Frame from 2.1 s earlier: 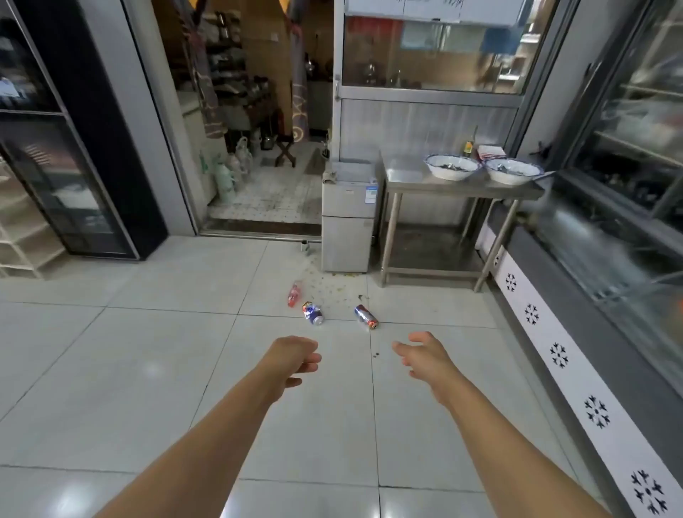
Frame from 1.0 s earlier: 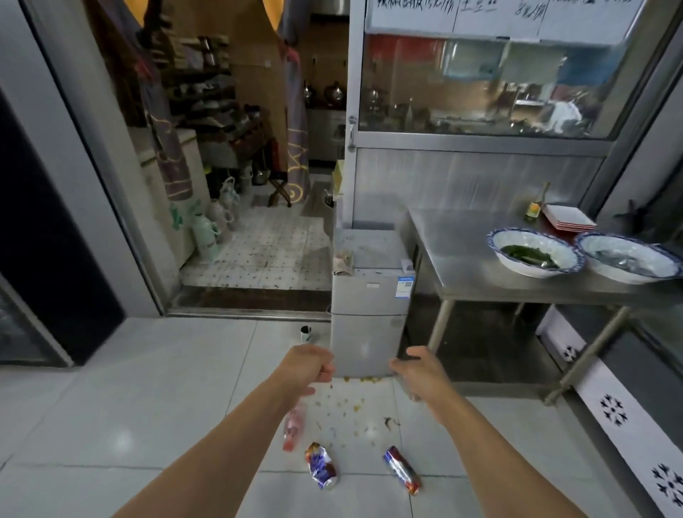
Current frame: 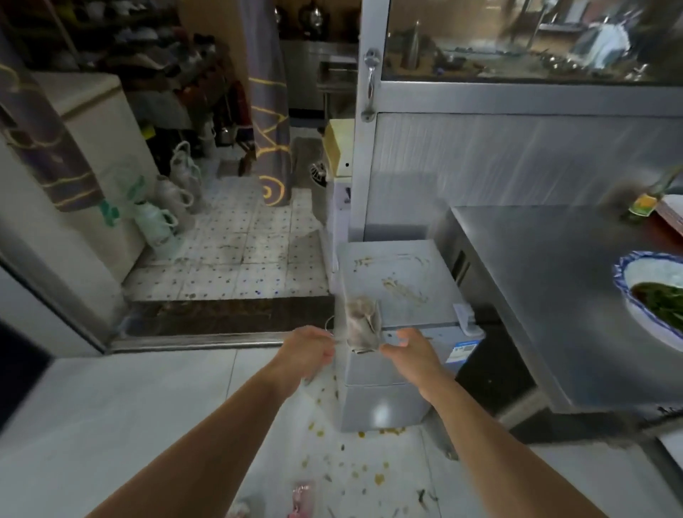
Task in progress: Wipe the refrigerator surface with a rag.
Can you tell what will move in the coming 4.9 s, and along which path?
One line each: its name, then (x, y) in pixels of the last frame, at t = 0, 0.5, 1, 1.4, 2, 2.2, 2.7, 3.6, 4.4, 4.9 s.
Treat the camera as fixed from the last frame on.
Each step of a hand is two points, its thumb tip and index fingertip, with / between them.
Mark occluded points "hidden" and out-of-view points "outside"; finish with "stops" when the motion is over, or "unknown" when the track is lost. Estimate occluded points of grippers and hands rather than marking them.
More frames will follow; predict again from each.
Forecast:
gray-brown rag: (363, 324) (357, 310) (363, 307) (343, 269) (329, 222) (337, 228) (367, 257) (382, 265) (403, 252) (436, 241)
left hand: (331, 344)/(335, 341) (312, 302)/(315, 296) (325, 297)/(329, 295) (331, 256)/(340, 242) (331, 199)/(329, 191) (342, 191)/(339, 186) (350, 246)/(367, 239) (370, 250)/(375, 246) (369, 245)/(385, 230) (395, 244)/(403, 229)
right hand: (378, 342)/(395, 330) (347, 325)/(367, 309) (366, 309)/(371, 307) (339, 268)/(342, 259) (334, 221)/(338, 211) (333, 237)/(362, 235) (370, 258)/(378, 253) (394, 255)/(403, 259) (377, 251)/(396, 241) (414, 239)/(428, 232)

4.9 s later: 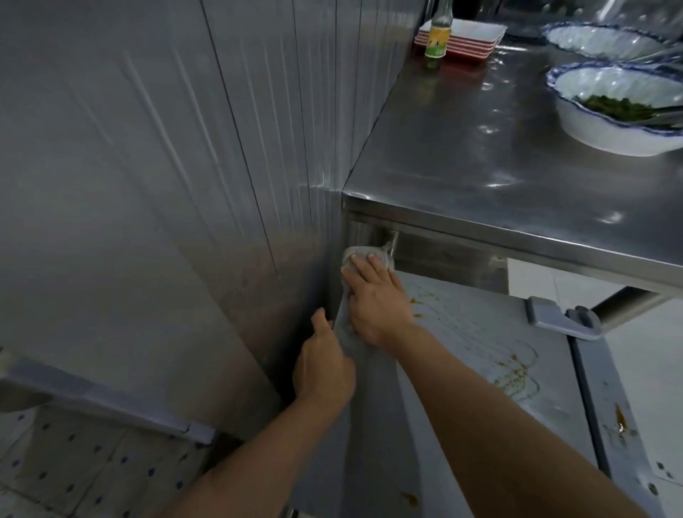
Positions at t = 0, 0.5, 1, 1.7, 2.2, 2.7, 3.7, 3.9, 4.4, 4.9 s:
gray-brown rag: (364, 258) (358, 284) (474, 282) (508, 291) (502, 312) (526, 315) (581, 304) (591, 306) (619, 333) (595, 360)
left hand: (347, 339)/(316, 299) (336, 348)/(332, 327) (344, 346)/(344, 300) (369, 356)/(369, 303) (430, 358)/(434, 308) (430, 356)/(434, 311) (463, 357)/(468, 318) (465, 354)/(468, 317) (463, 357)/(469, 317) (394, 380)/(403, 333)
right hand: (348, 293)/(343, 261) (353, 333)/(340, 290) (449, 331)/(463, 278) (505, 332)/(493, 289) (491, 352)/(490, 312) (507, 357)/(515, 315) (575, 335)/(566, 298) (577, 343)/(584, 305) (596, 382)/(621, 335) (549, 392)/(577, 356)

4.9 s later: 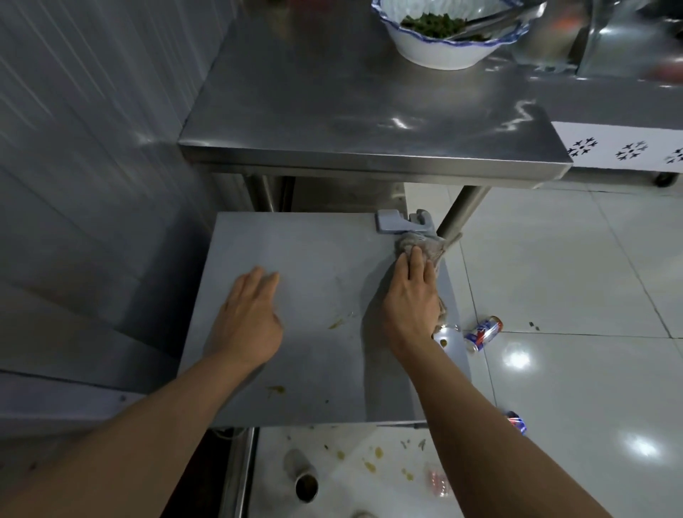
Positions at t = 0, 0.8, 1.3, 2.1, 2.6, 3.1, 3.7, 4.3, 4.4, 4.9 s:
gray-brown rag: (419, 248) (293, 299) (263, 290) (199, 256) (169, 369) (184, 367) (236, 379) (295, 369) (313, 318) (350, 341)
left hand: (266, 306)/(270, 265) (251, 332)/(252, 285) (235, 352)/(225, 307) (222, 398)/(192, 357) (196, 447)/(132, 404) (190, 455)/(139, 406) (237, 424)/(200, 375) (272, 413)/(257, 354) (280, 407)/(267, 348) (318, 380)/(307, 326)
right hand: (391, 282)/(409, 248) (302, 356)/(287, 326) (288, 332)/(265, 312) (225, 278)/(196, 255) (216, 392)/(176, 380) (236, 386)/(192, 380) (297, 413)/(254, 406) (354, 424)/(309, 396) (350, 360)/(321, 329) (391, 399)/(357, 357)

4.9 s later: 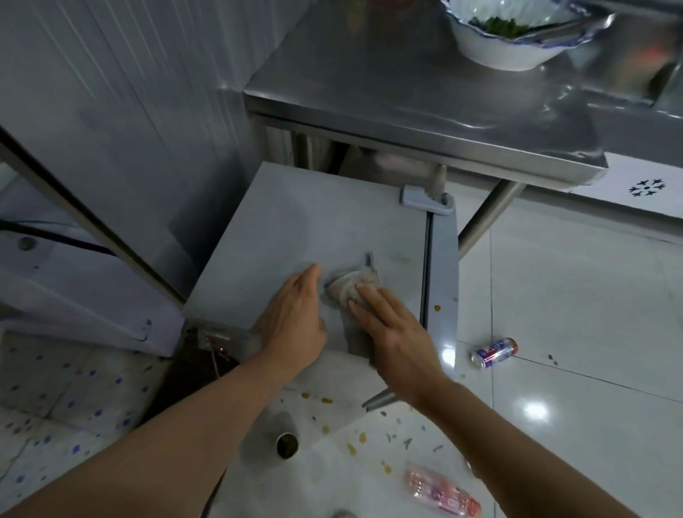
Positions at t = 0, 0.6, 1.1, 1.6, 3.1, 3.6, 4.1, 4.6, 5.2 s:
gray-brown rag: (351, 286) (399, 288) (431, 311) (436, 256) (332, 309) (194, 286) (244, 297) (422, 337) (386, 365)
left hand: (314, 310)/(315, 262) (355, 307)/(358, 264) (382, 314)/(396, 279) (370, 329)/(377, 299) (195, 332)/(215, 301) (146, 340)/(151, 293) (181, 345)/(188, 301) (260, 370)/(277, 325) (266, 390)/(279, 342)
right hand: (377, 346)/(354, 301) (414, 357)/(405, 314) (437, 373)/(425, 338) (431, 299)/(430, 263) (310, 366)/(320, 317) (177, 335)/(186, 306) (250, 350)/(249, 317) (429, 406)/(419, 357) (382, 449)/(378, 388)

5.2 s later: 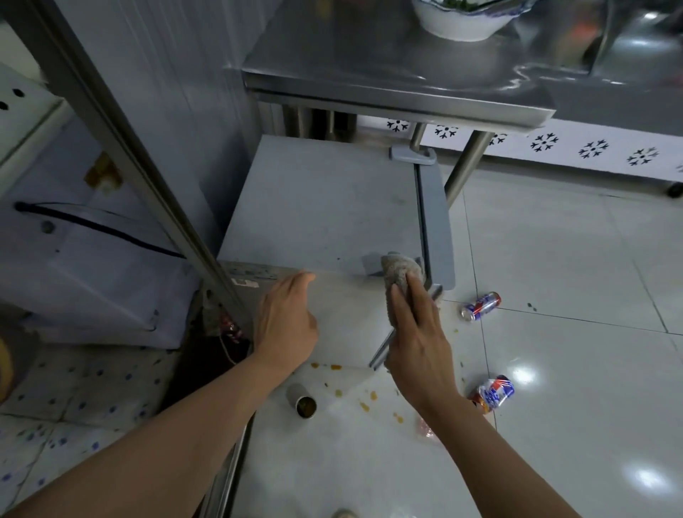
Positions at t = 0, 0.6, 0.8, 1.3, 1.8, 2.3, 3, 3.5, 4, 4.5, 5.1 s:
gray-brown rag: (400, 272) (316, 273) (297, 269) (265, 263) (243, 291) (240, 274) (294, 300) (340, 275) (372, 293) (393, 307) (418, 291)
left hand: (303, 307)/(308, 267) (255, 308)/(254, 272) (249, 306)/(240, 275) (242, 287)/(213, 267) (233, 302)/(224, 293) (237, 302)/(222, 281) (269, 311)/(253, 290) (306, 317)/(301, 292) (337, 320)/(346, 296) (345, 324)/(357, 297) (348, 321)/(361, 298)
right hand: (405, 339)/(396, 291) (338, 314)/(311, 288) (319, 296)/(297, 280) (285, 284)/(266, 272) (263, 317)/(244, 300) (264, 297)/(243, 282) (314, 320)/(297, 306) (357, 292)/(348, 281) (392, 310)/(381, 296) (397, 327)/(398, 311) (416, 308)/(420, 295)

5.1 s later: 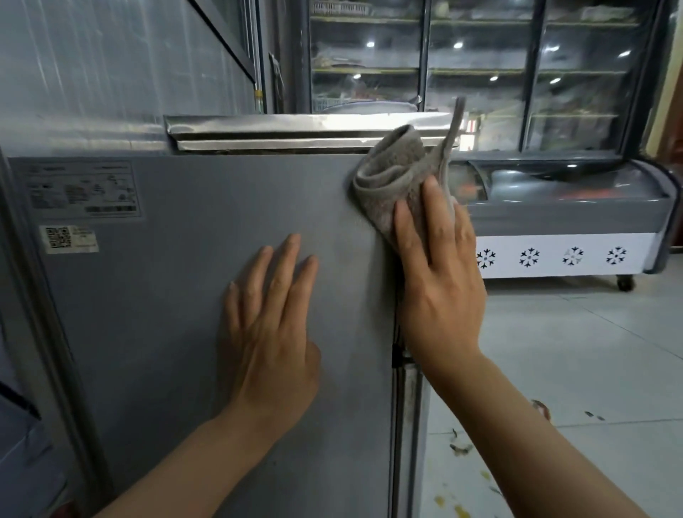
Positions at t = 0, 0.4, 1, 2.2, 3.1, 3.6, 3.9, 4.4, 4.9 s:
gray-brown rag: (400, 184) (423, 237) (415, 330) (234, 328) (111, 398) (112, 449) (106, 367) (187, 486) (264, 483)
left hand: (299, 346)/(311, 260) (303, 349)/(311, 266) (301, 392)/(325, 320) (147, 449)/(160, 361) (106, 496)/(103, 435) outside/(82, 461) (117, 510)/(99, 441) outside/(112, 458) outside/(197, 457)
right hand: (411, 237)/(407, 199) (449, 290)/(443, 243) (405, 377)/(406, 341) (246, 377)/(224, 335) (144, 421)/(131, 390) (141, 488)/(107, 464) (146, 394)/(119, 369) (229, 497)/(196, 483) (308, 507)/(260, 497)

